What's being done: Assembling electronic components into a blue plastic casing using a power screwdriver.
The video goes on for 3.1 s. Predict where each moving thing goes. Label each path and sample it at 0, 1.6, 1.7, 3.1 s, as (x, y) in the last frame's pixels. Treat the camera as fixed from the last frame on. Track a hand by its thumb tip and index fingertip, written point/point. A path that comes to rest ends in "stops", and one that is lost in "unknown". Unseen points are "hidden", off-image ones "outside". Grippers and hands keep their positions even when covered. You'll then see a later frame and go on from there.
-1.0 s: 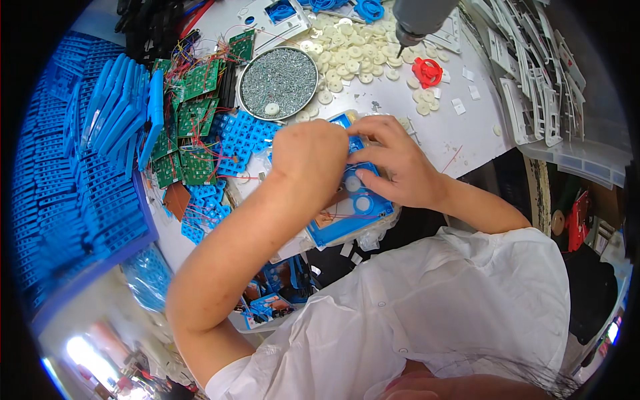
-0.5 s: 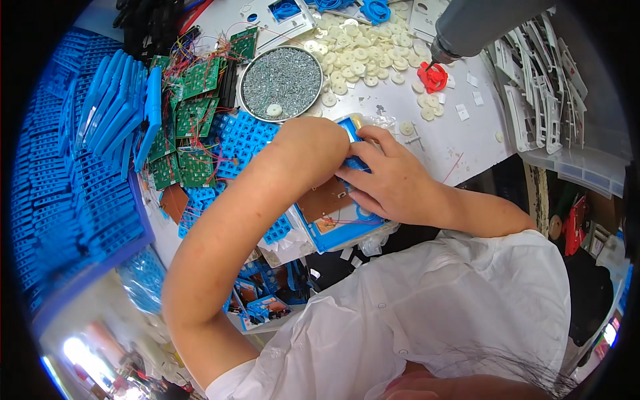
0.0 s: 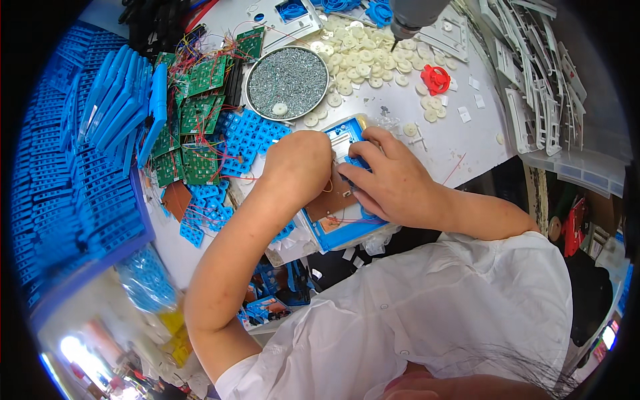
left hand: (321, 161)/(315, 163) (290, 151)/(281, 152) (294, 149)/(283, 151) (312, 168)/(306, 163)
right hand: (361, 191)/(347, 171) (376, 188)/(353, 170) (375, 187)/(353, 169) (338, 173)/(320, 155)

